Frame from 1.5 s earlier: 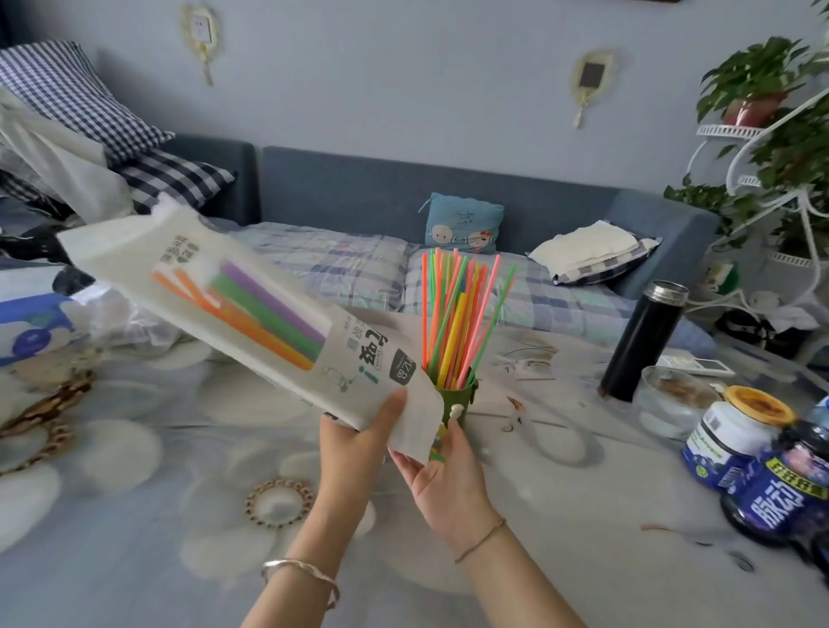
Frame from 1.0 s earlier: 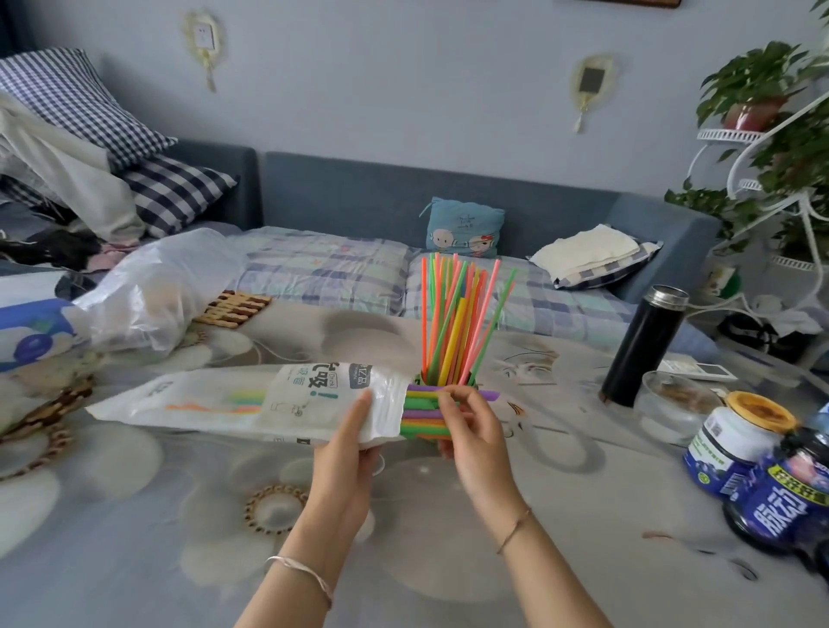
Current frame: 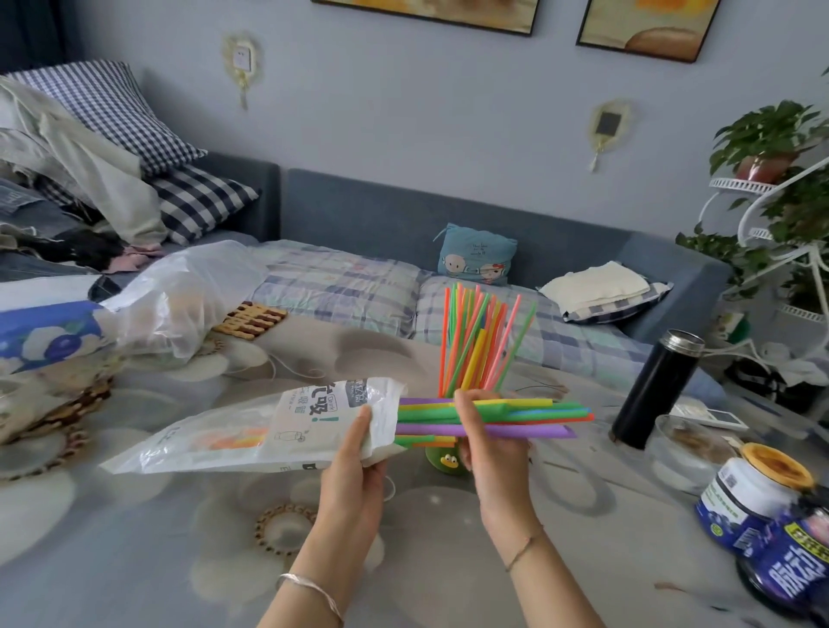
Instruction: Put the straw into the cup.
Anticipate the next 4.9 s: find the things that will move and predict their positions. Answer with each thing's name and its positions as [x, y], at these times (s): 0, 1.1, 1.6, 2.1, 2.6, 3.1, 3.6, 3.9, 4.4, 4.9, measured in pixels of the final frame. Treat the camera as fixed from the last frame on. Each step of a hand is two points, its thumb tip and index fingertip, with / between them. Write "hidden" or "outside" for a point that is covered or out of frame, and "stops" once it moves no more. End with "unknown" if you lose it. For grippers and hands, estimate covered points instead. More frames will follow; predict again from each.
white plastic straw wrapper: [266, 431] [239, 424] [240, 421] [246, 421] [246, 419] [301, 354] [254, 406] [254, 415] [257, 425] [252, 419]
bunch of green, purple and yellow straws: [466, 418] [521, 329] [474, 348] [468, 369] stops
bunch of purple, orange and yellow straws: hidden [205, 428] [208, 424] [214, 424] [215, 420] [298, 352] [383, 424] [443, 429] [540, 379] [525, 340]
left hand: [367, 408]/[368, 402] [354, 396]/[350, 400] [351, 400]/[352, 393] [363, 400]/[360, 398] [358, 399]/[360, 396] [422, 428]/[413, 410] [380, 404]/[369, 391] [375, 410]/[368, 400] [370, 406]/[373, 400] [363, 402]/[360, 395]
right hand: [456, 393]/[459, 404] [505, 307]/[513, 333] [463, 340]/[482, 333] [478, 353]/[492, 337] [448, 307]/[460, 280] [460, 429]/[430, 409] [457, 414]/[454, 430] [471, 402]/[471, 418] [564, 345]/[541, 364] [518, 297]/[509, 336]

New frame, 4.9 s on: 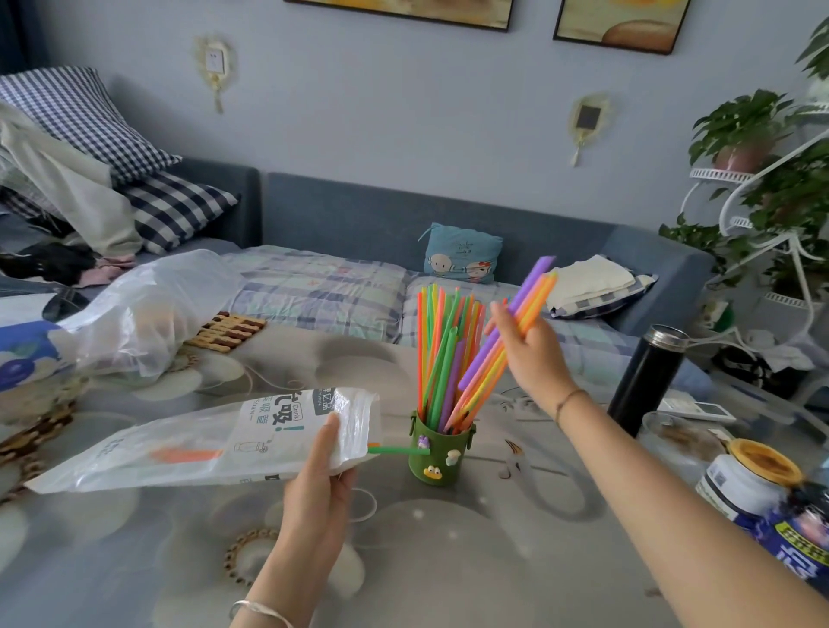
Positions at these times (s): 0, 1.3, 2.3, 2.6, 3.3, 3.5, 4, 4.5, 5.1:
white plastic straw wrapper: [216, 443] [212, 440] [338, 337] [295, 326] [205, 408] [258, 413] [274, 421] [226, 422] [224, 419]
bunch of purple, orange and yellow straws: [503, 346] [467, 383] [467, 383] [467, 383] [467, 383] [467, 383] [467, 383] [467, 383] hidden
bunch of orange, pink and green straws: [266, 453] [265, 450] [359, 397] [339, 403] [400, 457] [439, 471] [485, 436] [523, 324] [464, 354]
left hand: [336, 418]/[335, 409] [332, 415]/[328, 407] [415, 459]/[388, 414] [389, 447]/[373, 411] [316, 416]/[311, 402] [359, 431]/[362, 426] [363, 430]/[366, 425] [323, 422]/[324, 411] [315, 418]/[321, 406]
right hand: [495, 301]/[488, 342] [450, 310]/[460, 275] [407, 484]/[392, 486] [403, 485]/[387, 490] [454, 436]/[444, 432] [430, 440]/[420, 439] [468, 406]/[455, 426] [507, 301]/[501, 333] [438, 349]/[447, 357]

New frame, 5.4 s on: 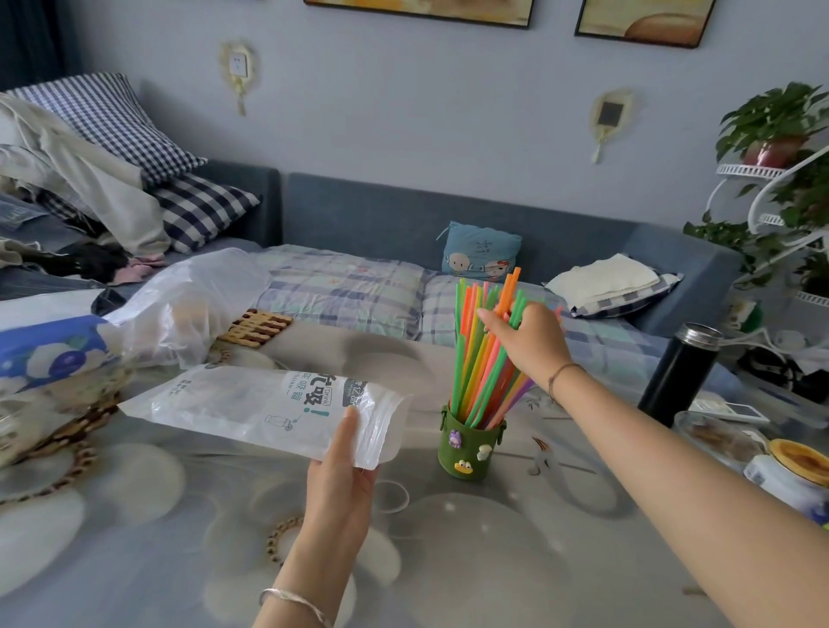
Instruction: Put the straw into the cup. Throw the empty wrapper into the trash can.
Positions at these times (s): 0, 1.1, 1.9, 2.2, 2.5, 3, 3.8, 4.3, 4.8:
white plastic straw wrapper: [267, 409] [297, 406] [367, 397] [369, 432] [360, 426] [346, 424] [178, 511] outside outside
bunch of orange, pink and green straws: [495, 352] [489, 374] stops
left hand: [357, 409]/[358, 400] [375, 412]/[379, 402] [342, 429]/[373, 427] [334, 432]/[364, 426] [329, 434]/[361, 426] [317, 436]/[350, 428] [99, 423]/[131, 403] outside outside
right hand: [481, 306]/[501, 339] [482, 409]/[481, 388] [466, 463]/[451, 452] [460, 459]/[445, 453] [426, 486]/[413, 490] [421, 497]/[422, 459] [295, 514]/[298, 387] [118, 562]/[149, 482] outside

